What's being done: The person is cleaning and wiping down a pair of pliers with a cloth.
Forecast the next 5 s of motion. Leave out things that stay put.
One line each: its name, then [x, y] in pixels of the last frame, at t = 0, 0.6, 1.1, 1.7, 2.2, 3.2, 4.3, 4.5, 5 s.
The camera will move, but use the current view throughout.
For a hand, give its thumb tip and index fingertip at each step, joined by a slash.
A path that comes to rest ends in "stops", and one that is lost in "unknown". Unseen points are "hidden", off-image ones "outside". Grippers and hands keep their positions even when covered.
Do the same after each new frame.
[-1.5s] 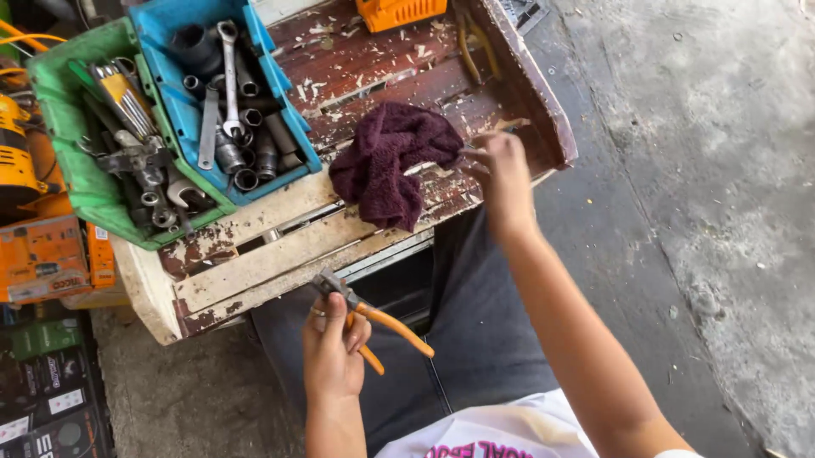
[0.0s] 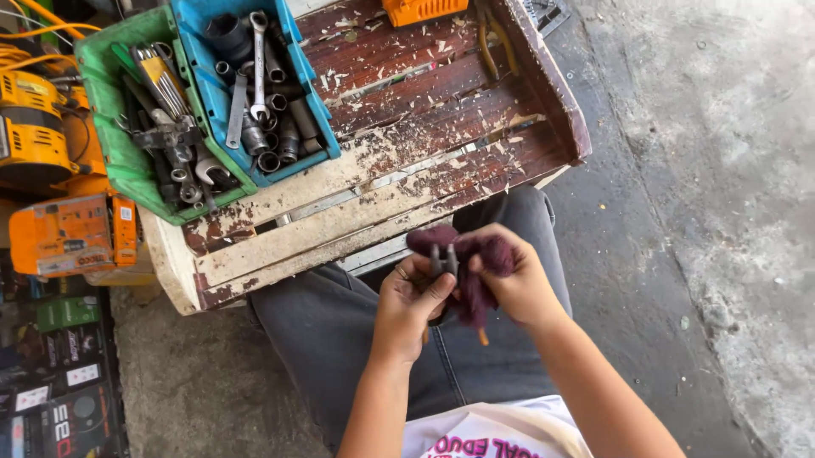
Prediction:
orange-handled cutting pliers: [455, 285] [474, 293] [439, 290] [449, 248] [446, 258] [452, 320] [387, 276] [367, 240] [462, 81]
maroon cloth: [471, 267] [493, 282] [467, 288] [465, 264] [484, 258] [455, 260] [499, 142] [496, 148] [486, 158]
left hand: [451, 276]/[442, 270] [472, 307]/[452, 297] [428, 304]/[416, 301] [469, 300]/[432, 250] [451, 306]/[422, 259] [455, 353]/[471, 354] [409, 300]/[414, 304] [394, 266]/[378, 270] [481, 119]/[459, 108]
right hand: [468, 256]/[466, 239] [501, 315]/[481, 258] [471, 320]/[452, 258] [475, 251]/[466, 238] [477, 262]/[479, 234] [432, 243]/[455, 249] [464, 164]/[493, 137] [469, 169]/[488, 145] [464, 189]/[478, 159]

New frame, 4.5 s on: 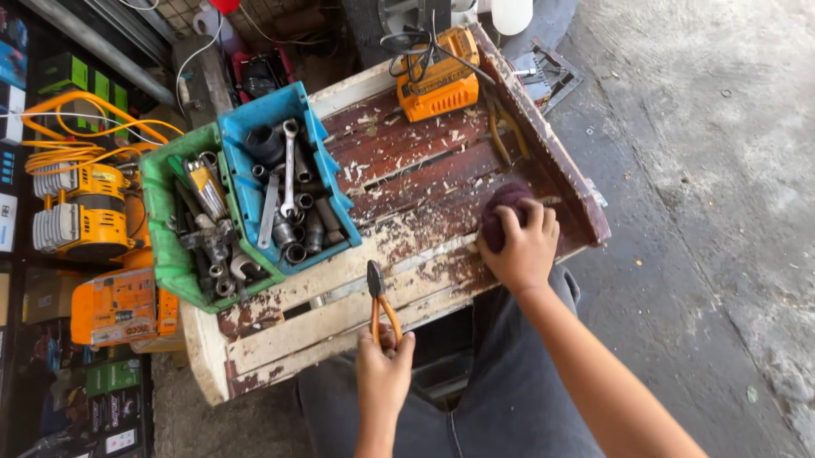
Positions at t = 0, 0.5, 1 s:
orange-handled cutting pliers: [381, 305] [471, 150] [481, 144]
left hand: [408, 332]/[392, 335] [490, 185]/[468, 174] [489, 165]/[479, 144]
right hand: [480, 234]/[497, 211] [476, 251]/[488, 223] [480, 251]/[491, 224]

